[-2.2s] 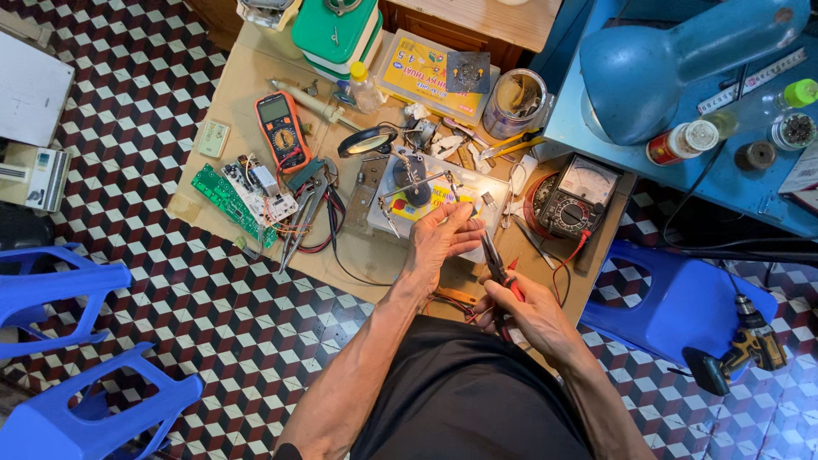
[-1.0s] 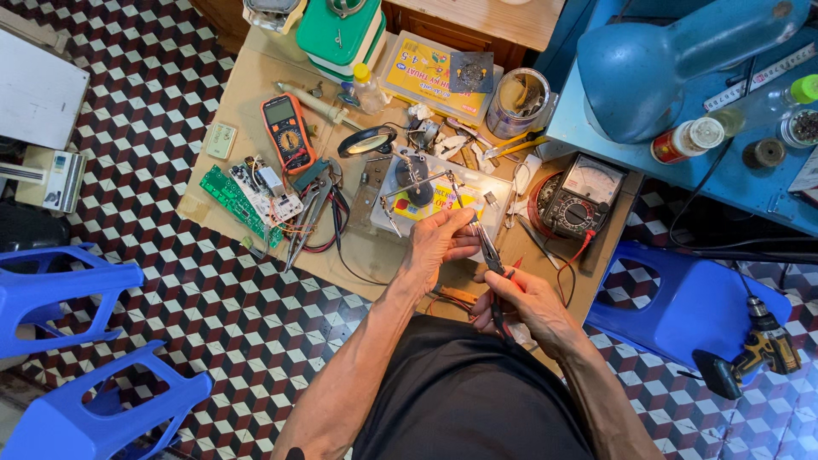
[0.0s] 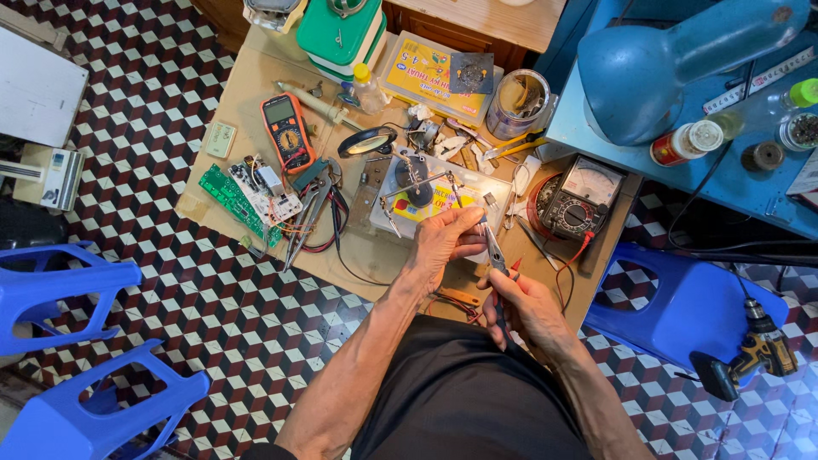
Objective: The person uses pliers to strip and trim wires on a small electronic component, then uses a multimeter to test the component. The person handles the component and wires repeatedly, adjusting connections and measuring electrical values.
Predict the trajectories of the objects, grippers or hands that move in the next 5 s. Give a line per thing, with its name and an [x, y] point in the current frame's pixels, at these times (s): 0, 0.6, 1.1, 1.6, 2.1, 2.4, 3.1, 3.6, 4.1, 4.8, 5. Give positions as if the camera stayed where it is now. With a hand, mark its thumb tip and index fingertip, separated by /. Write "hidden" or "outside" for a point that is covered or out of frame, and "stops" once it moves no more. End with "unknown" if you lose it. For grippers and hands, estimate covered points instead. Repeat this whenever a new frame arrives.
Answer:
left hand: [474, 211]/[483, 215] [472, 209]/[479, 212] [471, 210]/[480, 215] [473, 213]/[479, 215] [469, 212]/[473, 215] [468, 213]/[473, 215] [466, 212]/[475, 213] [458, 209]/[463, 207] [463, 216]/[463, 212] [470, 226]/[473, 221] [469, 230]/[471, 223]
right hand: [500, 273]/[484, 289] [495, 275]/[477, 289] [502, 273]/[481, 289] [497, 278]/[481, 289] [495, 279]/[479, 293] [495, 276]/[475, 292] [494, 285]/[477, 292] [509, 277]/[494, 285] [488, 268]/[491, 259] [491, 264]/[494, 269] [490, 266]/[495, 269]

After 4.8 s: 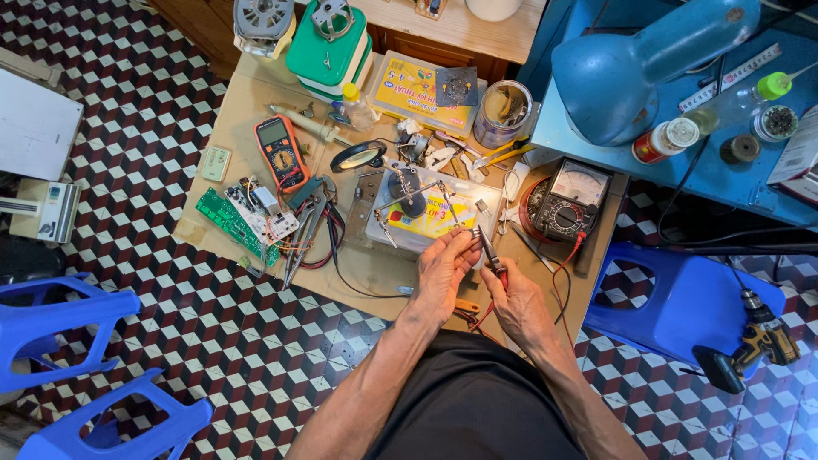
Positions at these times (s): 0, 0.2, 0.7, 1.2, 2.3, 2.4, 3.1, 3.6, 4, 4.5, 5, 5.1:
red-and-black needle-nose pliers: [495, 266] [494, 265] [492, 270] [519, 276] [527, 289] [527, 289] [527, 289] [527, 289] [527, 286] [487, 300] [426, 274] [422, 271]
small black transistor with metal legs: [474, 234] [474, 235] [471, 238] [443, 254] [453, 230] [453, 233] [447, 228] [453, 223] [451, 228] [446, 228] [441, 243] [439, 244]
helping-hands clamp stand with magnifier: [405, 189] [405, 189] [405, 189] [405, 189] [384, 179] [384, 179] [388, 174] [413, 169] [416, 176] [387, 176] [361, 176] [360, 176]
left hand: [464, 235]/[467, 229] [463, 238]/[465, 232] [459, 242]/[461, 236] [445, 260]/[440, 247] [441, 211]/[448, 221] [440, 210]/[446, 219] [435, 208]/[443, 215] [446, 209]/[450, 216] [444, 211]/[445, 222] [450, 221]/[455, 224] [437, 229]/[443, 234] [436, 229]/[443, 235]
right hand: [486, 271]/[490, 275] [486, 273]/[491, 275] [487, 281]/[488, 287] [520, 286]/[527, 282] [460, 236]/[452, 235] [461, 237]/[452, 236] [454, 228]/[444, 233] [526, 326]/[533, 320] [520, 300]/[533, 281] [477, 303]/[473, 292] [412, 273]/[416, 280] [408, 269]/[420, 272]

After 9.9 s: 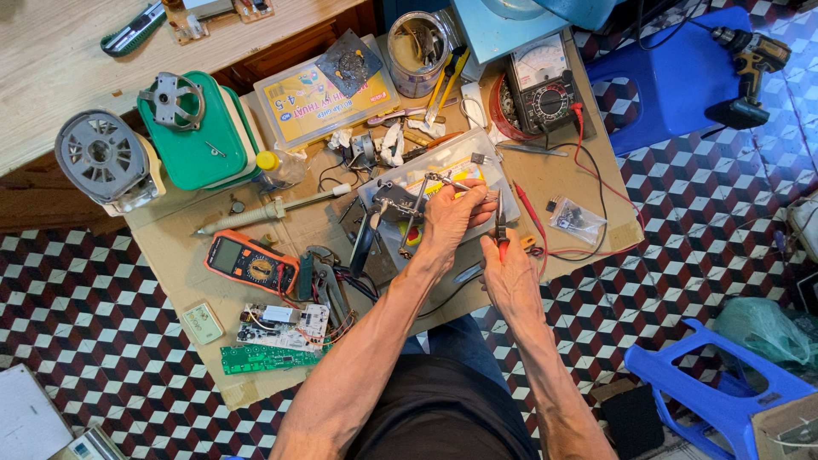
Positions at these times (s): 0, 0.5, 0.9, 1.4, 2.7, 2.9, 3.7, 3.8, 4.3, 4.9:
red-and-black needle-nose pliers: [500, 231] [506, 238] [571, 236] [565, 182] [683, 265] [720, 291] stops
red multimeter probe: [529, 208] [529, 208] [529, 208] [529, 208] [588, 229] [571, 213] [691, 204] [713, 207] [596, 209] [574, 219]
black multimeter probe: [467, 281] [467, 281] [467, 281] [467, 281] [435, 332] [475, 288] [530, 270] [525, 272] [501, 260] [493, 237]
left hand: [480, 187]/[480, 185] [482, 190]/[482, 189] [485, 183]/[484, 182] [478, 302]/[481, 293] [448, 340]/[419, 329] [487, 272]/[475, 257] [512, 249]/[502, 225] [515, 263]/[505, 229] [492, 226]/[479, 218] [492, 215]/[488, 198]
right hand: [485, 238]/[490, 239] [490, 240]/[497, 242] [556, 232]/[562, 238] [521, 199]/[524, 181] [571, 220]/[537, 195] [547, 196]/[520, 191] [638, 169]/[571, 158] [660, 168]/[585, 156] [538, 181]/[528, 182] [525, 198]/[495, 187]

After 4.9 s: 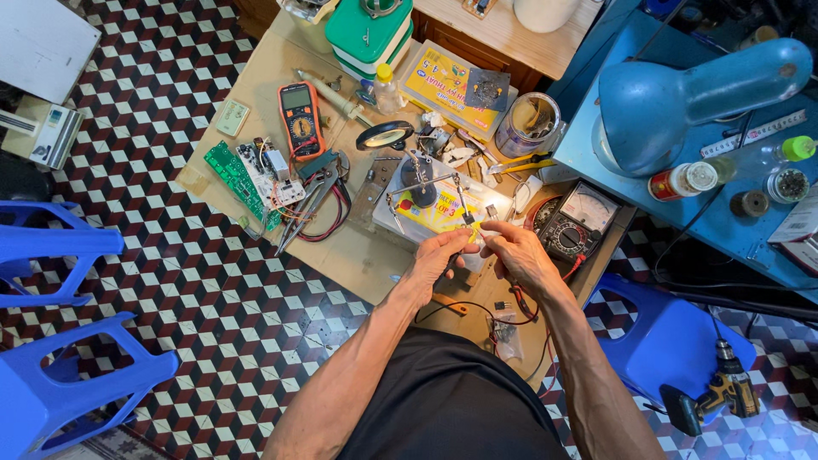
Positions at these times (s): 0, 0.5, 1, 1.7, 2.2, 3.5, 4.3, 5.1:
red multimeter probe: [501, 264] [498, 260] [489, 274] [485, 262] [486, 247] [479, 243] [492, 241] [489, 242]

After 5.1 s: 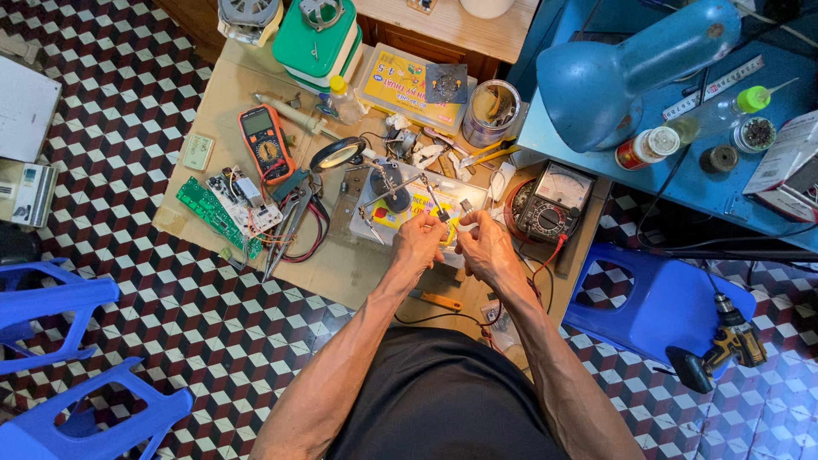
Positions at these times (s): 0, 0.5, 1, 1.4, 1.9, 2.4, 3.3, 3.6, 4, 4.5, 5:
red multimeter probe: [468, 240] [468, 244] [497, 271] [460, 272] [422, 267] [430, 272] [439, 234] stops
black multimeter probe: hidden hidden [433, 286] [463, 313] [513, 294] [539, 231] [502, 225] stops
left hand: [444, 228]/[442, 228] [443, 229]/[443, 230] [443, 243]/[451, 247] [463, 258]/[471, 260] [417, 252]/[433, 262] [441, 238]/[443, 236] [449, 226]/[446, 221] stops
right hand: [460, 229]/[464, 226] [461, 228]/[462, 225] [477, 231]/[473, 228] [495, 246]/[485, 240] [513, 286]/[508, 250] [520, 222]/[507, 209] [485, 218]/[480, 213] [489, 218]/[483, 216] [487, 221]/[482, 217] stops

